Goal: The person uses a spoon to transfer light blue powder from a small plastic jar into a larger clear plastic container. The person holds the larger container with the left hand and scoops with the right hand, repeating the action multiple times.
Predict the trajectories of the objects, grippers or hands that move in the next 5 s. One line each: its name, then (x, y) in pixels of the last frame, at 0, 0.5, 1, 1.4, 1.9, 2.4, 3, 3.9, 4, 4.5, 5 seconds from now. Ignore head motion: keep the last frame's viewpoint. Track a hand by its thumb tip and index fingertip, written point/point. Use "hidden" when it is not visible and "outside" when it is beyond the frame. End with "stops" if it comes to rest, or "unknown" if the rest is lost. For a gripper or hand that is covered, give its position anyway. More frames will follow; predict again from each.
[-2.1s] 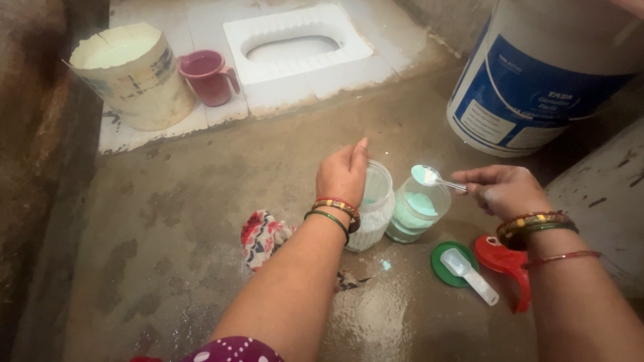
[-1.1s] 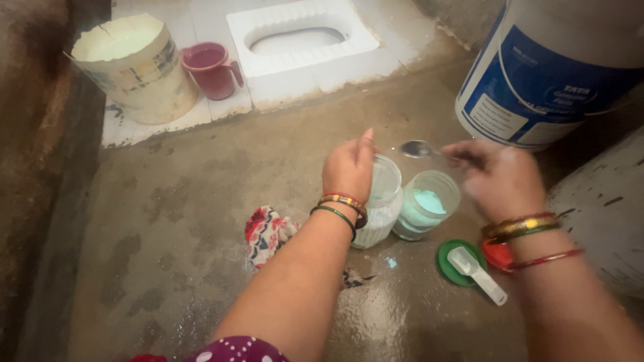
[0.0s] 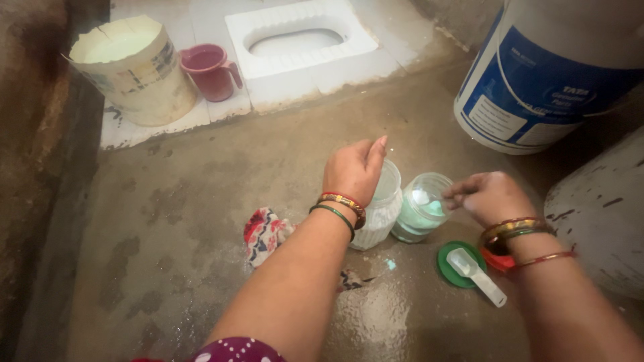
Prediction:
metal spoon: (437, 197) (457, 186) (436, 159) (402, 165) (419, 162) (447, 177) (447, 166) (430, 182) (426, 175) (439, 140) (435, 148)
large clear ribbed plastic container: (379, 207) (379, 207) (379, 207) (379, 207) (379, 207) (379, 209) (373, 195) (379, 223) (386, 219) (351, 195) (374, 191)
left hand: (383, 140)/(378, 154) (380, 138)/(378, 151) (370, 135)/(376, 152) (364, 133)/(373, 151) (367, 133)/(373, 152) (398, 150)/(387, 163) (371, 127)/(381, 148) (386, 279)/(392, 190) (392, 269)/(392, 182) (372, 201)/(346, 151) (385, 223)/(372, 160)
right hand: (460, 196)/(448, 194) (478, 193)/(471, 185) (463, 170)/(453, 160) (429, 173)/(417, 163) (441, 167)/(428, 158) (461, 179)/(446, 178) (468, 165)/(458, 158) (451, 159)/(444, 155) (457, 155)/(445, 150) (479, 127)/(468, 115) (479, 130)/(466, 125)

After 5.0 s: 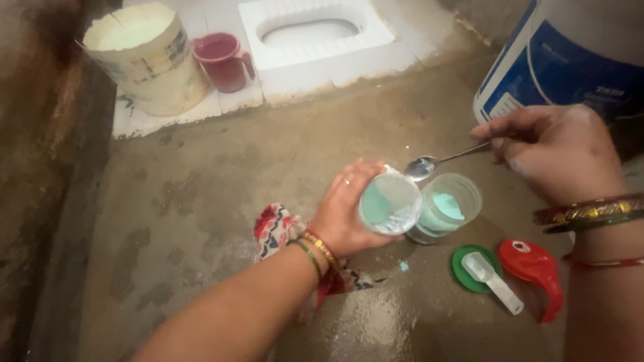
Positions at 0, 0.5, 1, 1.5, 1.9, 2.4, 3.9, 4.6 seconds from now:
metal spoon: (451, 158) (477, 187) (452, 196) (467, 193) (479, 194) (474, 187) (387, 198) (445, 196)
large clear ribbed plastic container: (385, 204) (378, 206) (378, 216) stops
left hand: (397, 236)/(383, 170) (395, 221)/(355, 169) (394, 164)/(383, 136) (390, 154)/(377, 172) (387, 154)/(376, 172) (383, 153)/(375, 169) (375, 148)/(379, 162) (377, 150)/(378, 160)
right hand: (500, 140)/(485, 135) (502, 165)/(501, 153) (456, 192)/(458, 178) (495, 181)/(489, 172) (510, 181)/(504, 169) (508, 176)/(507, 164) (400, 188)/(390, 161) (459, 184)/(460, 173)

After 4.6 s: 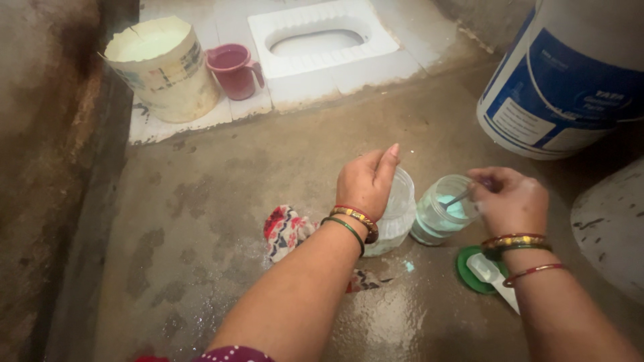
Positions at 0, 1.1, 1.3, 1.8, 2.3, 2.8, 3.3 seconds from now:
metal spoon: (459, 197) (439, 160) (443, 154) (455, 201) (481, 192) (424, 167) (469, 193)
right hand: (474, 185)/(474, 175) (479, 143)/(480, 130) (482, 136)/(483, 130) (464, 193)/(463, 184) (521, 183)/(522, 172) (451, 156)/(451, 147) (487, 180)/(486, 171)

